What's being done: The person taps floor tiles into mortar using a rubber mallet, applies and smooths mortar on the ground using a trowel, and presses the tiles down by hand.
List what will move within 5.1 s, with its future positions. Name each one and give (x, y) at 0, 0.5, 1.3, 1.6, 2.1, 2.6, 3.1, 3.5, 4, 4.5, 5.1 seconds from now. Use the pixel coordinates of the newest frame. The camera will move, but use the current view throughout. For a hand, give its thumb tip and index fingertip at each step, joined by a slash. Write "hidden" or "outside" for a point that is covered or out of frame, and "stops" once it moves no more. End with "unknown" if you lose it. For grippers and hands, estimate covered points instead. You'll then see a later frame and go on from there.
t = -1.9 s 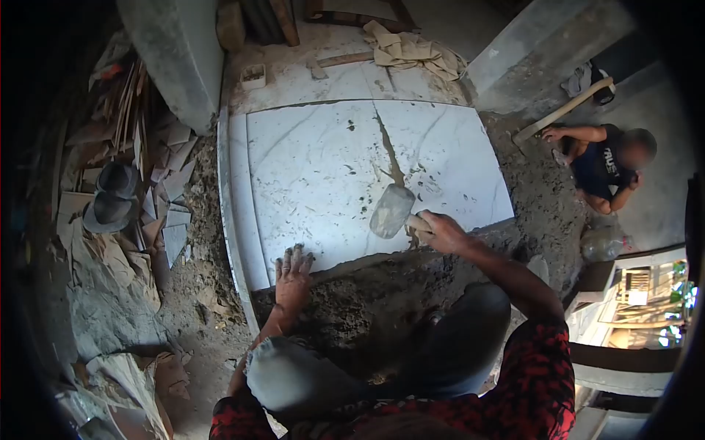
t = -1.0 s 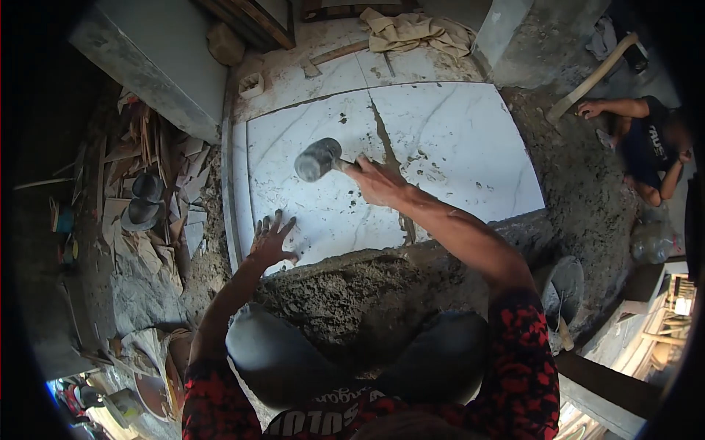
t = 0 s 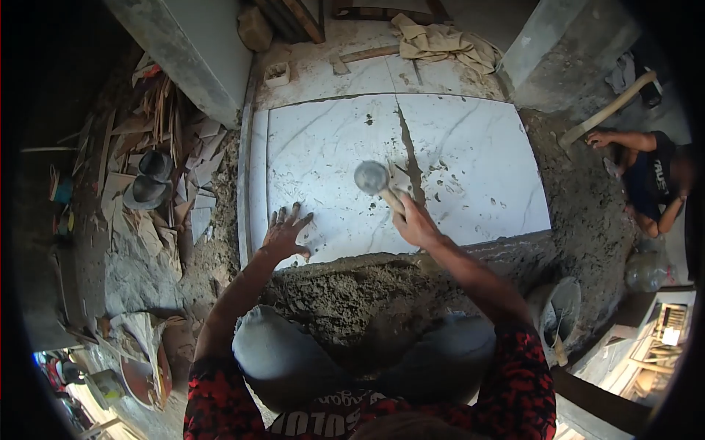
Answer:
rubber mallet with wooden handle: (374, 180) (395, 288) (486, 324) hidden hidden hidden hidden hidden hidden hidden hidden
left hand: (307, 257)/(311, 215) (305, 256)/(311, 215) (324, 227)/(321, 196) (320, 218)/(327, 177) (321, 223)/(324, 187) (321, 221)/(325, 179) (322, 220)/(316, 175) (322, 211)/(316, 169) (323, 218)/(319, 178) (323, 217)/(319, 176) (298, 215)/(308, 176)
right hand: (395, 213)/(394, 187) (403, 317)/(397, 306) (464, 345)/(462, 349) (458, 308)/(459, 308) (280, 160)/(282, 126) (314, 153)/(322, 124) (344, 148)/(356, 122) (339, 148)/(351, 121) (337, 200)/(343, 166) (341, 216)/(347, 184) (323, 224)/(324, 191)

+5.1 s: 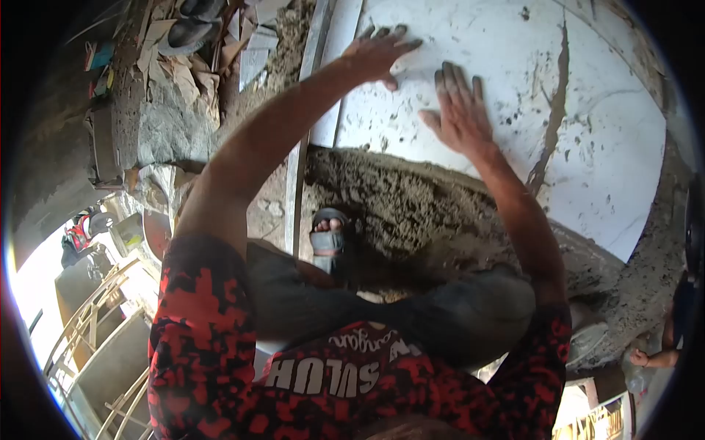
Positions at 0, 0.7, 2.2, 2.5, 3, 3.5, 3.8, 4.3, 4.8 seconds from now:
rubber mallet with wooden handle: hidden (530, 318) (610, 251) (602, 244) (593, 232) (603, 229) (621, 244) (631, 263) (527, 307)
left hand: (391, 85)/(423, 41) (405, 80)/(424, 41) (553, 200)/(587, 191) (553, 200)/(587, 189) (553, 203)/(587, 191) (553, 203)/(587, 191) stops
right hand: (422, 111)/(439, 70) (515, 242)/(522, 233) (579, 280)/(573, 276) (572, 268)/(565, 265) (567, 262)/(562, 263) (577, 260)/(571, 262) (596, 270)/(588, 269) (610, 277)/(603, 274) (499, 327)/(486, 323)

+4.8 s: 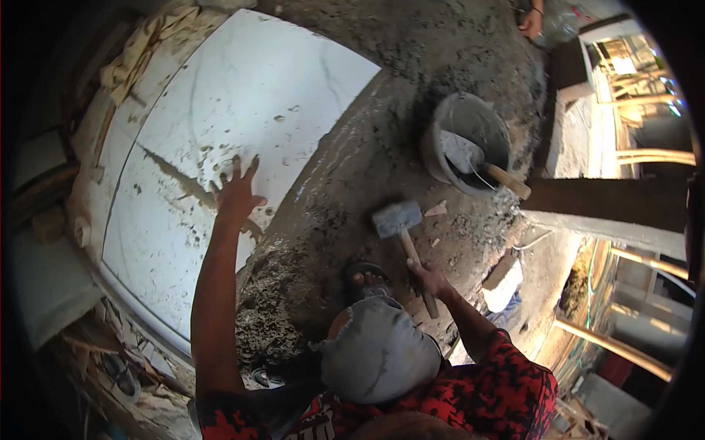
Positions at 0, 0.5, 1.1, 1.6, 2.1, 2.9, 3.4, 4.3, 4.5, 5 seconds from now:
metal trowel with wooden handle: (469, 157) (469, 157) (469, 157) (528, 134) (565, 136) (240, 344) (245, 294) (225, 351) (226, 356) (235, 310)
grey mortar bucket: (467, 144) (465, 143) (531, 128) (517, 123) stops
left hand: (262, 204)/(256, 158) (259, 203)/(249, 162) (253, 290)/(248, 245) (279, 333)/(263, 287) (264, 348)/(256, 305) (304, 425)/(300, 405) (295, 424)/(298, 399) outside/(262, 430) outside outside/(362, 417)
right hand: (409, 263)/(407, 273) (489, 129)/(483, 119) (576, 116)/(569, 110) (540, 141)/(547, 144) (566, 197)/(564, 186) (261, 338)/(244, 332) (269, 283)/(259, 285) (252, 351)/(235, 350) (251, 364)/(235, 356) (280, 310)/(256, 301)

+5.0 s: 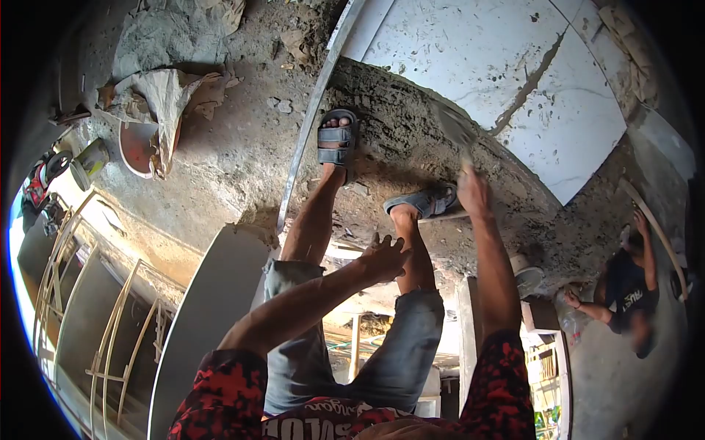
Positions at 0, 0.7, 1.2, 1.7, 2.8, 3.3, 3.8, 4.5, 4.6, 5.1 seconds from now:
metal trowel with wooden handle: (453, 126) (399, 92) (447, 127) (518, 171) (422, 151) (412, 100) (481, 142) (518, 228) (516, 245) (486, 295)
left hand: (400, 276)/(407, 255) (409, 279)/(414, 254) (405, 279)/(410, 256) (412, 284)/(415, 266) (411, 283)/(412, 263) (411, 278)/(413, 259) (409, 279)/(411, 259) (471, 223)/(465, 209) stops
right hand: (464, 174)/(468, 153) (423, 138)/(420, 113) (459, 176)/(463, 157) (527, 210)/(529, 202) (433, 195)/(444, 183) (445, 129)/(446, 122) (504, 175)/(505, 168) (495, 246)/(497, 246) (494, 260)/(495, 264) (467, 304)/(468, 306)

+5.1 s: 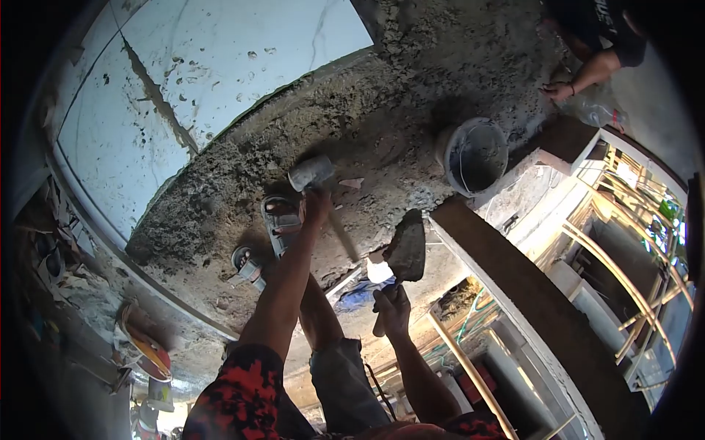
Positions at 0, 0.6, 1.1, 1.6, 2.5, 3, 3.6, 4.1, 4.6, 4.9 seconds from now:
rubber mallet with wooden handle: (313, 176) (256, 230) (255, 306) (245, 298) stops
metal trowel with wooden handle: (407, 249) (472, 247) (419, 148) (341, 143) (344, 70) (301, 87) (386, 82) (178, 207) (212, 190) (169, 218)
left hand: (323, 191)/(311, 193) (269, 264)/(254, 253) (273, 319)/(270, 320) (268, 301)/(267, 301) (364, 264)/(365, 249) (378, 270)/(381, 259) (357, 283)/(334, 256) (289, 308)/(271, 281) (314, 344)/(288, 330) (325, 342)/(297, 327)
right hand: (377, 292)/(384, 292) (447, 315)/(452, 310) (440, 201)/(444, 184) (381, 174)/(376, 152) (380, 82)/(382, 64) (337, 92)/(336, 75) (426, 105)/(427, 84) (203, 190)/(202, 175) (213, 162)/(209, 153) (182, 196)/(179, 182)

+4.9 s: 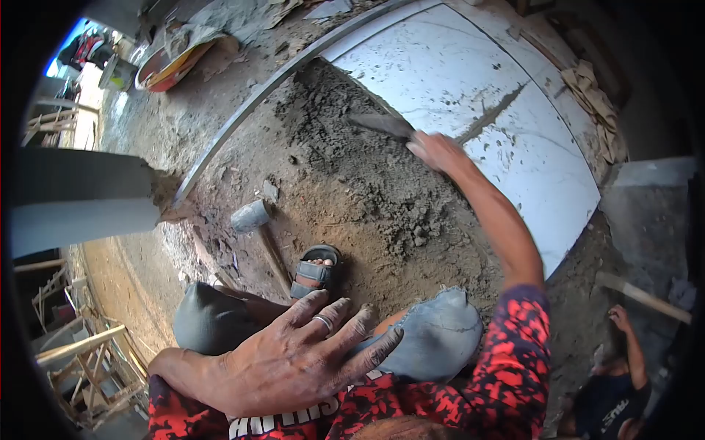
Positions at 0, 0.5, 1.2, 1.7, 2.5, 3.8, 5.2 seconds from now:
metal trowel with wooden handle: (383, 125) (444, 216) (431, 166) (472, 257) (480, 252) (448, 244) (459, 210)
left hand: (350, 380)/(393, 339) (370, 362)/(415, 326) (387, 361)/(431, 334) (389, 356)/(437, 339) (394, 357)/(443, 346) (417, 370)/(457, 341) (415, 352)/(455, 323)
right hand: (412, 147)/(422, 144) (477, 232)/(485, 230) (462, 200)/(466, 200) (499, 281)/(503, 277) (486, 286)/(490, 282) (443, 286)/(442, 290) (485, 243)/(487, 247)

